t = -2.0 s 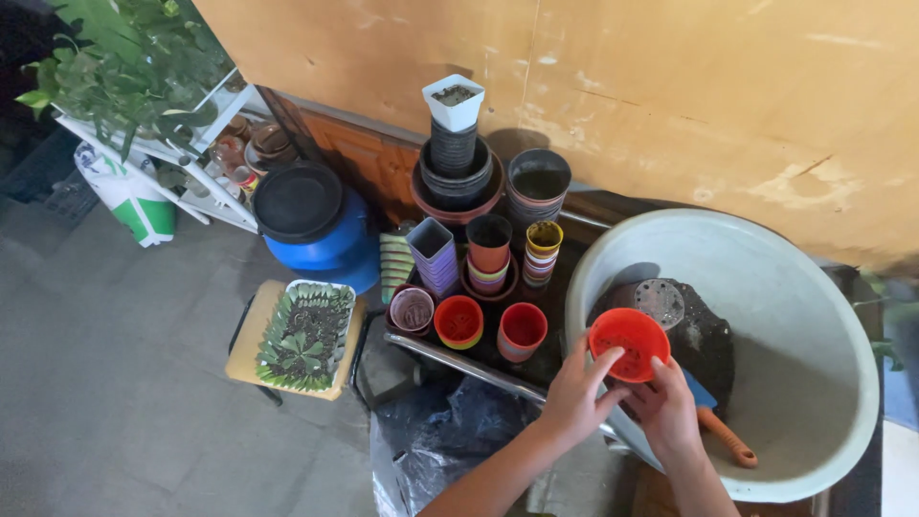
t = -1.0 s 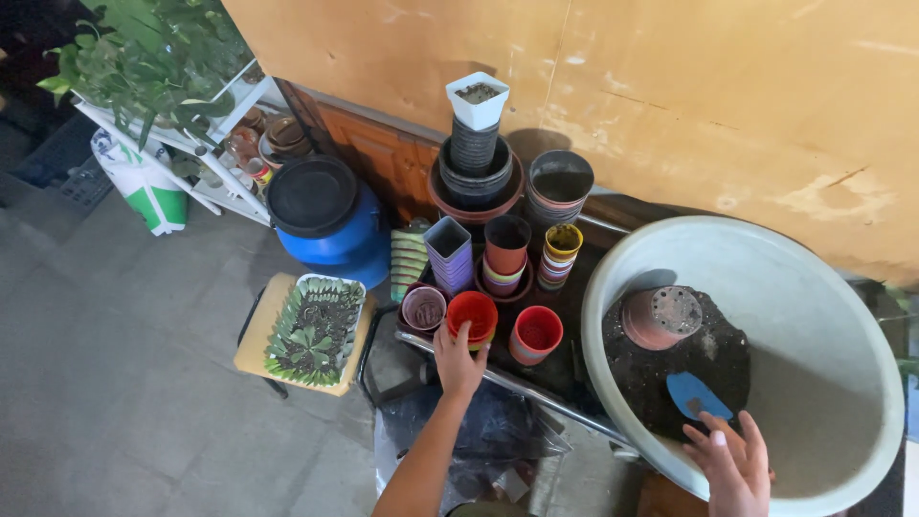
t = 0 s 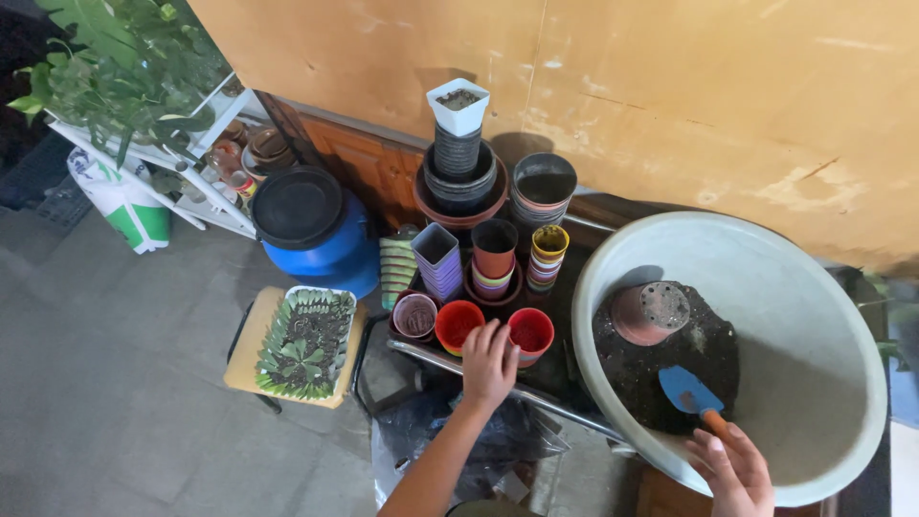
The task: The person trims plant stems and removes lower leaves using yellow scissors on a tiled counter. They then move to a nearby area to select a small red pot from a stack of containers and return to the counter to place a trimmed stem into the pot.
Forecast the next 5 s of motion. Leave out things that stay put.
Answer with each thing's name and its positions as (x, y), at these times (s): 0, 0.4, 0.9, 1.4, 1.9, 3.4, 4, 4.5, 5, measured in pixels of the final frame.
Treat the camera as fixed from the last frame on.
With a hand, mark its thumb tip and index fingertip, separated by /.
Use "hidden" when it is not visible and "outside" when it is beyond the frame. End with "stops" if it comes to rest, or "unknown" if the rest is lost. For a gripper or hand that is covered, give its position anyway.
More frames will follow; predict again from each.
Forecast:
small red plastic pot: (530, 332) (527, 331) (558, 314) outside outside outside stops
left hand: (517, 346)/(509, 327) (525, 355)/(525, 357) (538, 330)/(550, 334) outside outside outside outside outside outside
right hand: (715, 442)/(724, 427) (719, 446)/(727, 429) (735, 469)/(741, 453) outside outside outside outside outside outside

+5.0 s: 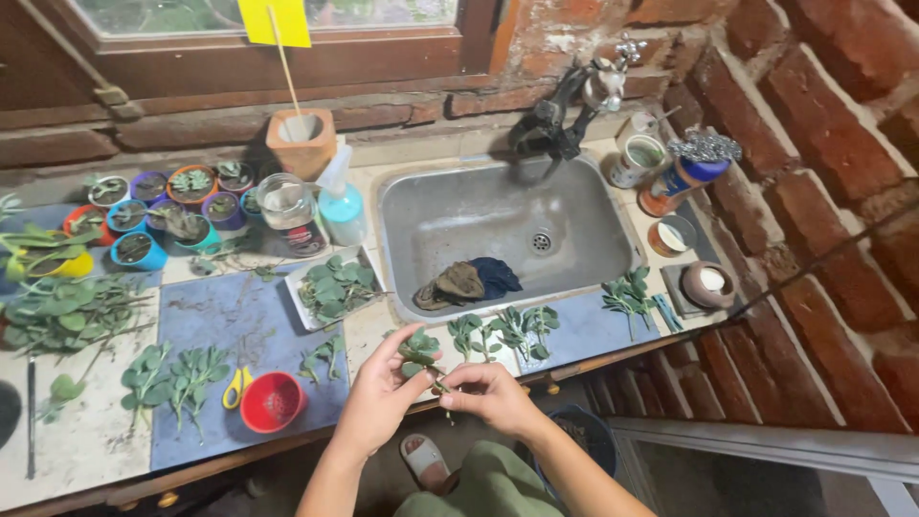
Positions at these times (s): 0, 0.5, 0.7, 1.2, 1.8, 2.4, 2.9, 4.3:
leafy succulent cutting: (424, 358) (413, 341) (352, 344) (302, 358) (224, 369) (189, 395) (181, 410) (184, 414)
leafy succulent cutting: (626, 294) (626, 294) (626, 294) (629, 292) (589, 252) (306, 353) (303, 369) (302, 361)
left hand: (432, 372)/(427, 326) (405, 368)/(395, 329) (354, 370)/(340, 332) (307, 380)/(290, 350) (258, 368)/(231, 341) (248, 381)/(215, 359) (246, 390)/(218, 368) (254, 404)/(224, 369)
right hand: (441, 401)/(441, 393) (614, 316)/(613, 313) (657, 321)/(658, 317) (648, 311)/(658, 301) (564, 288)/(570, 282) (296, 382)/(282, 369) (305, 381)/(285, 376) (294, 381)/(286, 369)

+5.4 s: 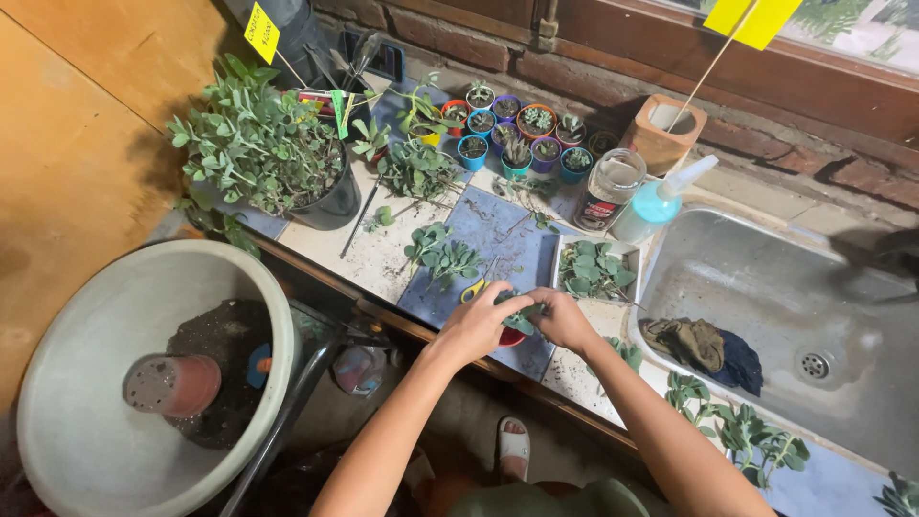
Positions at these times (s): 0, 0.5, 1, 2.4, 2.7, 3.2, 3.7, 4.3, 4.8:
leafy succulent cutting: (685, 392) (685, 392) (685, 392) (685, 392) (685, 392) (685, 392) (687, 397) (678, 382) (541, 327)
left hand: (495, 325)/(530, 301) (498, 322)/(517, 301) (490, 310)/(505, 285) (501, 311)/(513, 292) stops
right hand: (524, 315)/(516, 306) (540, 316)/(535, 295) (744, 450)/(750, 433) outside (828, 472)/(825, 474) (748, 449)/(752, 460) (698, 426)/(699, 431) (660, 405)/(659, 409) (517, 340)/(521, 335)

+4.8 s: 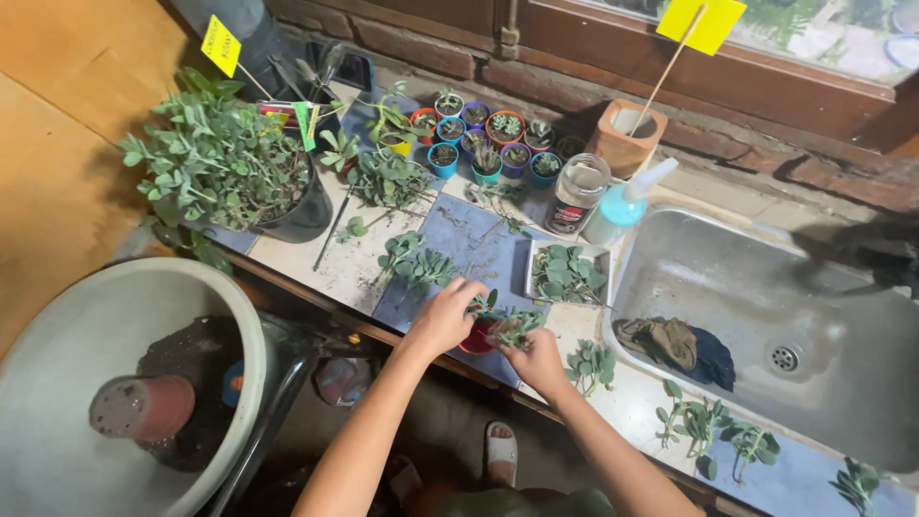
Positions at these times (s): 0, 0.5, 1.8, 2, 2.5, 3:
leafy succulent cutting: (482, 306) (479, 304) (458, 306) (443, 324) (429, 344) (482, 293)
leafy succulent cutting: (514, 330) (504, 326) (544, 366) (497, 361) (514, 331) (520, 321)
left hand: (473, 318)/(487, 297) (469, 317)/(482, 301) (431, 319)/(456, 297) (415, 337)/(438, 315) (408, 358)/(425, 334) (468, 305)/(483, 285)
right hand: (489, 344)/(493, 339) (489, 349)/(497, 350) (526, 389)/(524, 385) (484, 383)/(484, 376) (494, 357)/(492, 348) (506, 335)/(511, 336)

